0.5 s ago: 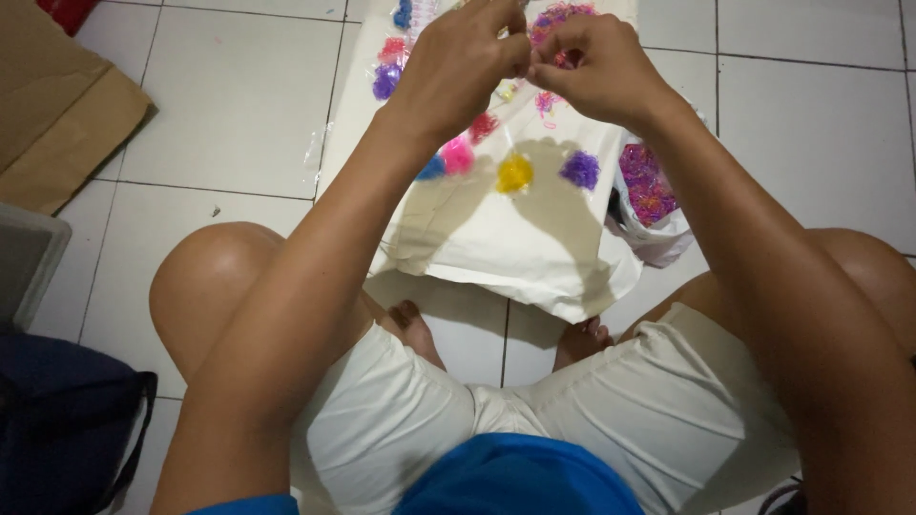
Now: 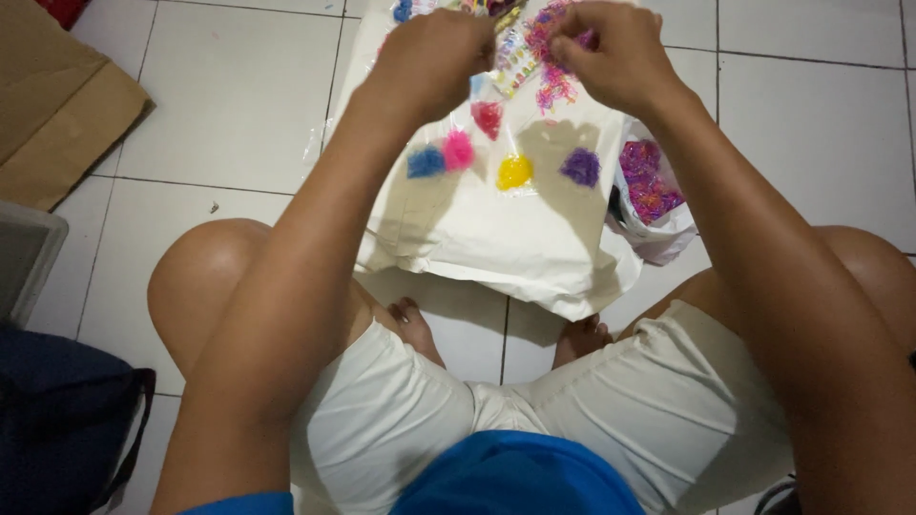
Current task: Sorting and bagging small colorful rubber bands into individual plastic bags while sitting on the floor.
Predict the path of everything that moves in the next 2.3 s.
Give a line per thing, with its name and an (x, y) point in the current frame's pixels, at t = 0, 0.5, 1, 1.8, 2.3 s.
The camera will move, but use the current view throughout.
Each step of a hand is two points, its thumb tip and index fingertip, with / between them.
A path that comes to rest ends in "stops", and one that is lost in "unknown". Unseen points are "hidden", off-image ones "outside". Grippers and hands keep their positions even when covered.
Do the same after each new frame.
small clear bag of red rubber bands: (487, 116) (378, 148) hidden hidden hidden
left hand: (466, 65)/(478, 63) (366, 93)/(366, 95) (394, 100)/(395, 97) (415, 104)/(421, 100) (414, 102)/(418, 101)
right hand: (554, 47)/(555, 40) (563, 115)/(549, 110) (556, 117)/(551, 109) (551, 117)/(560, 120) (561, 113)/(563, 112)

